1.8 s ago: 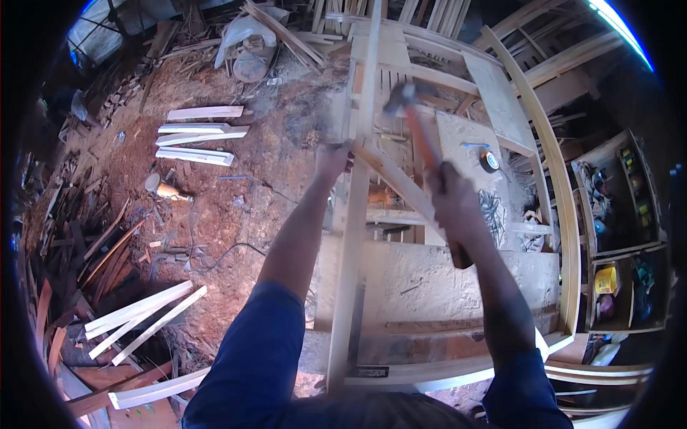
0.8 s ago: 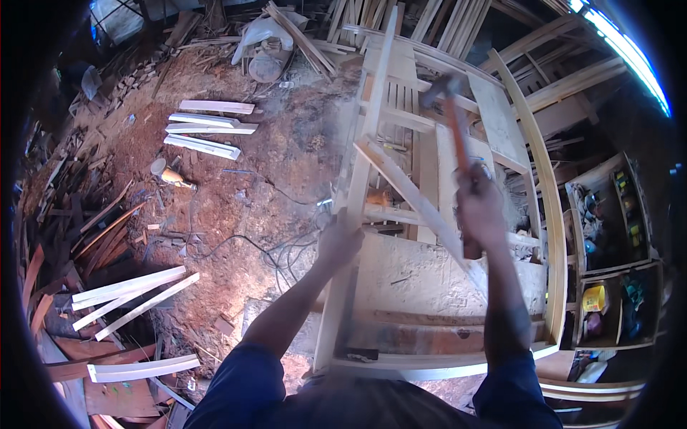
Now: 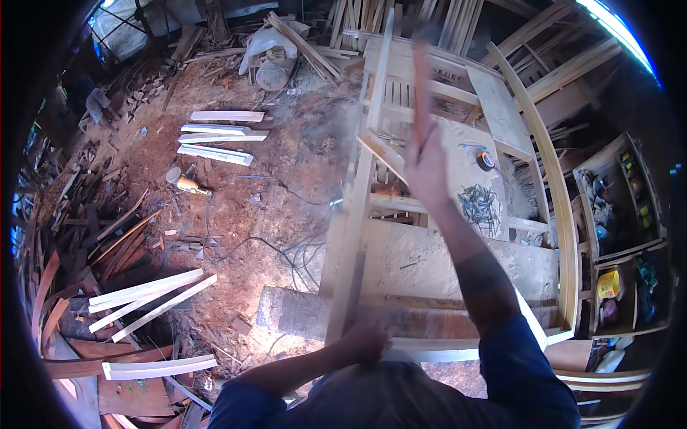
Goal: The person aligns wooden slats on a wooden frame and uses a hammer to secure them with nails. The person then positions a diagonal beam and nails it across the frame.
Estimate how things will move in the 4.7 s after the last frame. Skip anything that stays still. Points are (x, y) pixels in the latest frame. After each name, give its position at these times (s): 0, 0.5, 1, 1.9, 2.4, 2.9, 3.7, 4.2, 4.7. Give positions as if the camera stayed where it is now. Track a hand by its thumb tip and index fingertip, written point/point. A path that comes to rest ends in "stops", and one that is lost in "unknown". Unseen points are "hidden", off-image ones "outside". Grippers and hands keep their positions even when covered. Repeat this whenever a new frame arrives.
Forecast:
claw hammer with wooden handle: (422, 102) (495, 205) (481, 232) (488, 233) stops
long pale wooden slat: (146, 286) (146, 286) (146, 286) (146, 286) (146, 286) (146, 286) (146, 286) (147, 301) (159, 307)
long pale wooden slat: (144, 295) (144, 295) (144, 295) (144, 295) (144, 295) (144, 295) (144, 295) (144, 310) (162, 312)
metal try square: (354, 322) (412, 268) (460, 215) (475, 224) stops
left hand: (386, 345)/(382, 339) (405, 337)/(406, 331) (503, 235)/(497, 234) (435, 369)/(433, 367) outside/(370, 426) outside (143, 322)/(140, 314) (122, 309)/(122, 298) (126, 311)/(126, 309)
right hand: (412, 140)/(421, 135) (501, 235)/(505, 237) (496, 250)/(499, 238) (532, 323)/(529, 327) (529, 331)/(531, 320) (296, 313)/(294, 298) (234, 346)/(243, 334) (190, 340)/(199, 340) (199, 342)/(209, 344)

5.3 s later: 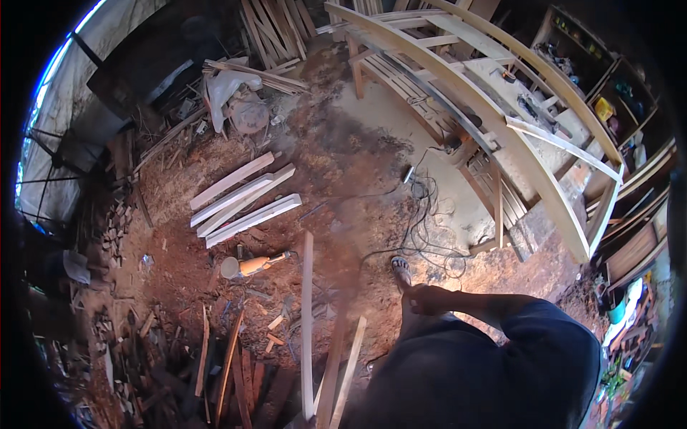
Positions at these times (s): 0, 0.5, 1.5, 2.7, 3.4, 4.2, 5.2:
long pale wooden slat: (307, 327) (265, 10) outside (398, 0) outside stops
long pale wooden slat: (333, 370) (314, 60) (494, 52) (485, 40) (478, 48) stops
left hand: (312, 400)/(309, 399) (302, 115)/(297, 120) (327, 42)/(325, 43) (387, 11)/(385, 8) (416, 29)/(420, 25) (450, 42)/(453, 44) (492, 60)/(491, 61)
right hand: (410, 312)/(412, 305) (319, 189)/(311, 169) (469, 58)/(479, 63) (451, 56)/(463, 63) (511, 100)/(511, 107) (528, 109)/(528, 111) (528, 102)/(533, 100)

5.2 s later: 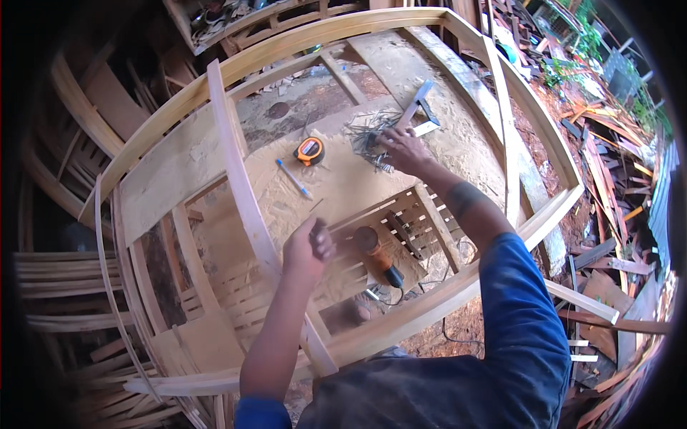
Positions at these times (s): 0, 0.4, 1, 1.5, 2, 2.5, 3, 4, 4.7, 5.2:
claw hammer with wooden handle: (408, 114) (408, 114) (408, 114) (409, 116) (418, 103) (423, 382) outside outside outside outside
long pale wooden slat: (254, 220) (254, 220) (254, 220) (254, 220) (254, 220) (254, 220) (254, 220) (265, 245) (265, 242) (265, 235)
metal try square: (425, 127) (466, 137) (456, 149) stops
left hand: (311, 217)/(320, 225) (277, 260)/(287, 266) (311, 243)/(320, 250) (303, 249)/(315, 252) (250, 331)/(256, 325) (274, 377)/(274, 376) (266, 419)/(271, 415) (327, 350)/(333, 350) (330, 337)/(335, 338) (323, 310)/(309, 295)
right hand: (386, 154)/(379, 139) (426, 166)/(425, 152) (377, 158)/(387, 165) (391, 136)/(389, 127) (399, 124)/(396, 119) (416, 375)/(412, 378) outside outside outside outside

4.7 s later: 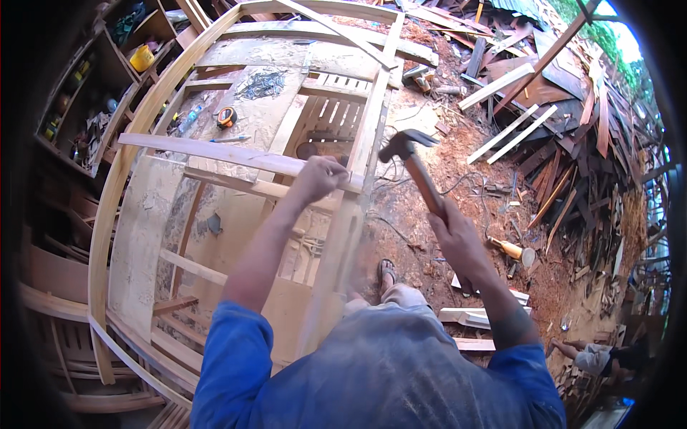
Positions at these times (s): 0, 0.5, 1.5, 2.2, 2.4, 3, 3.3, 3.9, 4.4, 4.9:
claw hammer with wooden handle: (432, 198) (438, 242) (409, 215) (599, 163) (399, 222) (423, 193) (398, 222) (408, 211) (294, 419) outside
long pale wooden slat: (243, 157) (240, 170) (242, 166) (232, 175) (237, 169) (234, 168) (153, 217) stops
left hand: (338, 170)/(341, 168) (318, 166)/(301, 179) (320, 166)/(307, 178) (312, 169)/(300, 181) (318, 168)/(304, 178) (304, 165)/(297, 165) (264, 234)/(260, 228) (375, 419)/(377, 410) outside outside
right hand: (431, 217)/(436, 216) (439, 255)/(446, 254) (424, 225)/(434, 225) (531, 176)/(524, 165) (418, 229)/(422, 223) (425, 214)/(431, 217) (407, 220)/(415, 214) (394, 218)/(397, 211) (287, 421)/(295, 414) outside

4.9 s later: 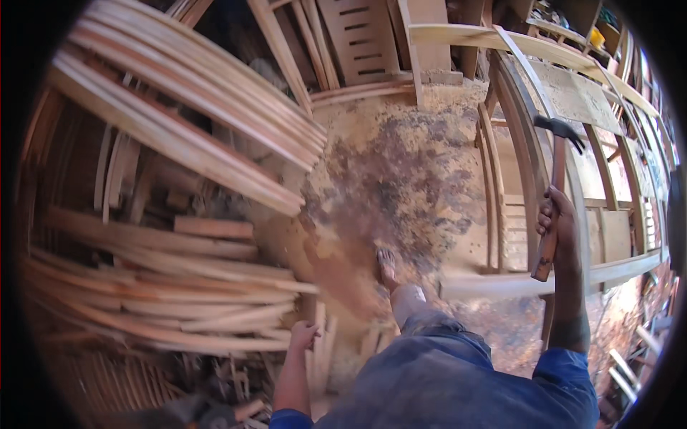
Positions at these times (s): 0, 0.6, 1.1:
claw hammer with wooden handle: (556, 193) (549, 188) (475, 363)
left hand: (319, 327)/(320, 328) (319, 207)/(313, 212) (387, 46)/(391, 52)
right hand: (556, 190)/(551, 197) (541, 180)/(539, 186) (487, 358)/(489, 357)

